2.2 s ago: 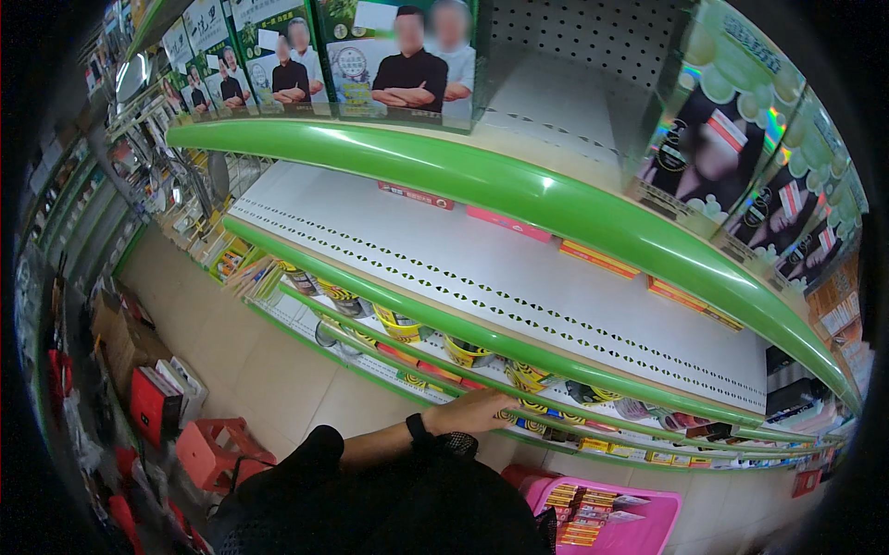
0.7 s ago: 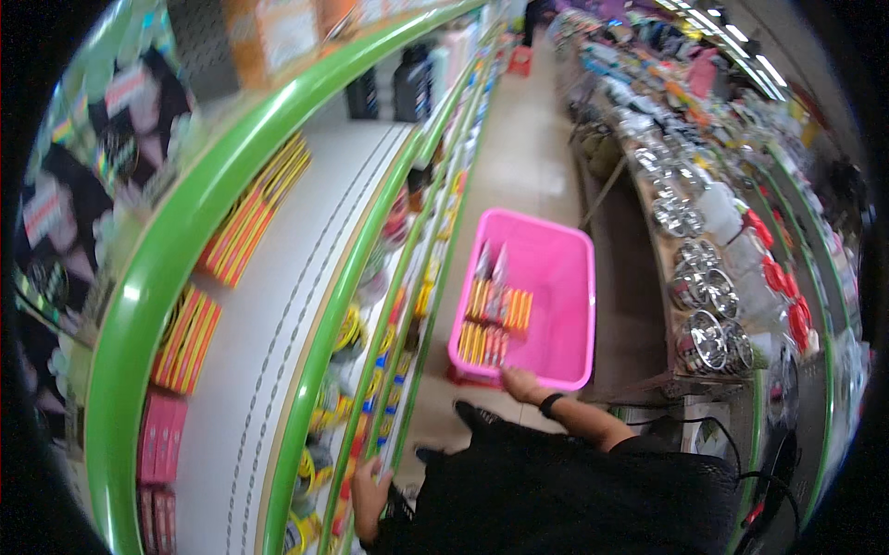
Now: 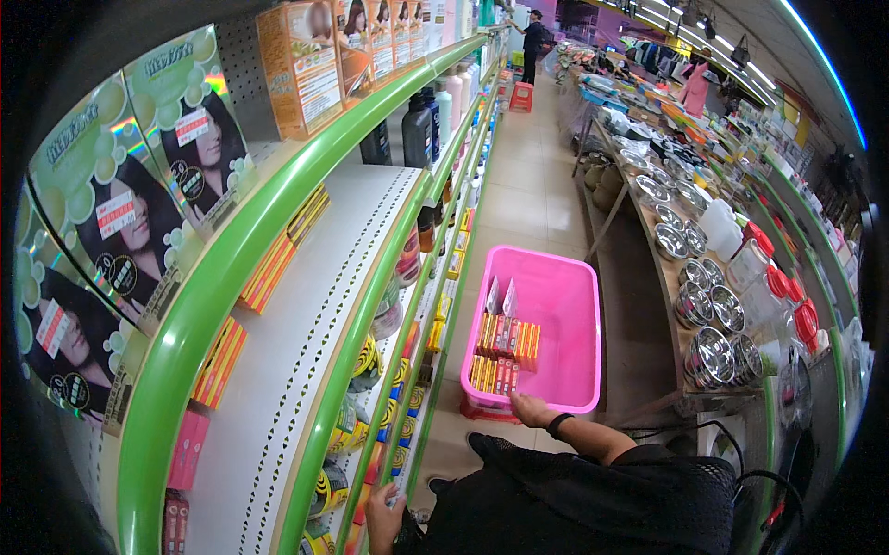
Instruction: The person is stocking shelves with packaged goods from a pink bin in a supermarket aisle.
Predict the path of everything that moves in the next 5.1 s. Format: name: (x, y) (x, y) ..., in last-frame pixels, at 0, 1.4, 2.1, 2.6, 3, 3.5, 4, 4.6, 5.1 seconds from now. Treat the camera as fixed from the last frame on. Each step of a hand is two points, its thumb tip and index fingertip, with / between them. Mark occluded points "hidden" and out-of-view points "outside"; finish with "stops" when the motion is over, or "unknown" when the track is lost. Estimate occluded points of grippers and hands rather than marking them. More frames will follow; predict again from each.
blue and yellow mosquito repellent refill pack: (510, 298) (515, 297) (511, 306) (537, 289) (527, 332) (502, 393) (463, 533) outside hidden
left hand: (401, 498)/(391, 485) (439, 497)/(421, 486) (454, 507)/(434, 499) (463, 491)/(442, 483) (487, 484)/(466, 475) (476, 464)/(450, 457) outside/(437, 547) outside unknown
right hand: (514, 408)/(516, 404) (495, 321)/(499, 310) (508, 325)/(509, 320) (545, 302)/(541, 291) (549, 314)/(535, 313) (535, 343)/(522, 348) (494, 475)/(482, 477) outside (301, 545)/(284, 538)

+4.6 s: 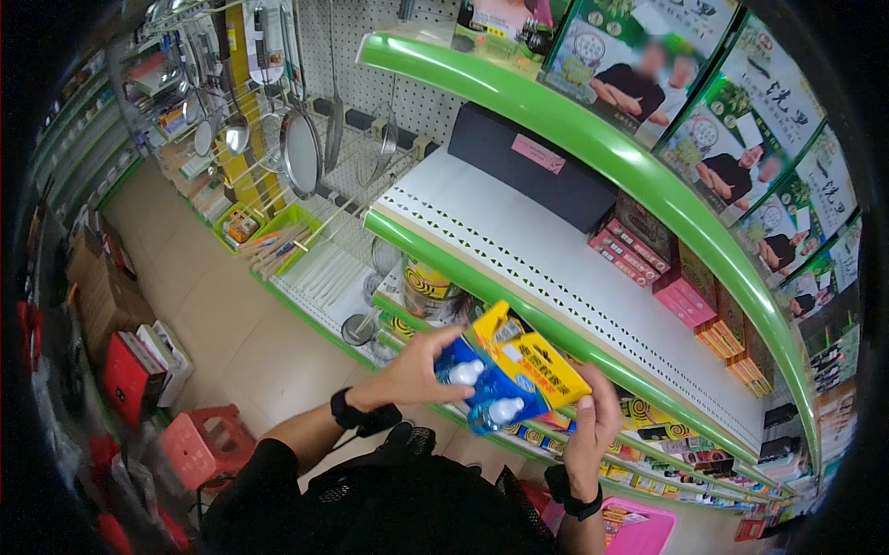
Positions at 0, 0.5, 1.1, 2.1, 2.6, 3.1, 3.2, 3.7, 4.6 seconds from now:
blue and yellow mosquito repellent refill pack: (508, 370) (475, 164) (478, 148) (490, 155) (482, 174) stops
left hand: (470, 392)/(475, 341) (453, 167)/(448, 139) (452, 169)/(452, 135) (460, 178)/(459, 152) (439, 200)/(430, 143) (431, 388)/(436, 385) (420, 409)/(427, 410) (385, 429)/(384, 420) (393, 450)/(415, 427)
right hand: (583, 394)/(583, 372) (629, 341)/(635, 329) (628, 339)/(628, 334) (630, 344)/(630, 337) (632, 345)/(629, 339) (646, 333)/(640, 329) (649, 333)/(644, 328) (653, 340)/(648, 332) (655, 339)/(650, 330)

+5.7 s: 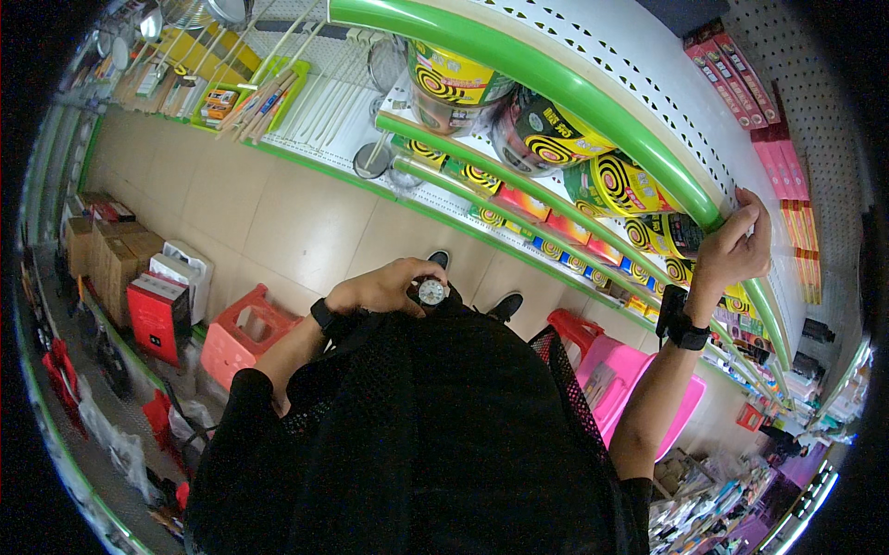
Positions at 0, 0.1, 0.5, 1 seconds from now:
small white-faced watch: (431, 291) (433, 290) (430, 290) (517, 323)
left hand: (424, 317)/(446, 287) (423, 316)/(446, 285) (422, 303)/(445, 260) (492, 311)/(511, 294)
right hand: (755, 205)/(744, 192) (758, 204)/(748, 191) (731, 177)/(733, 172) (666, 368)/(667, 335)

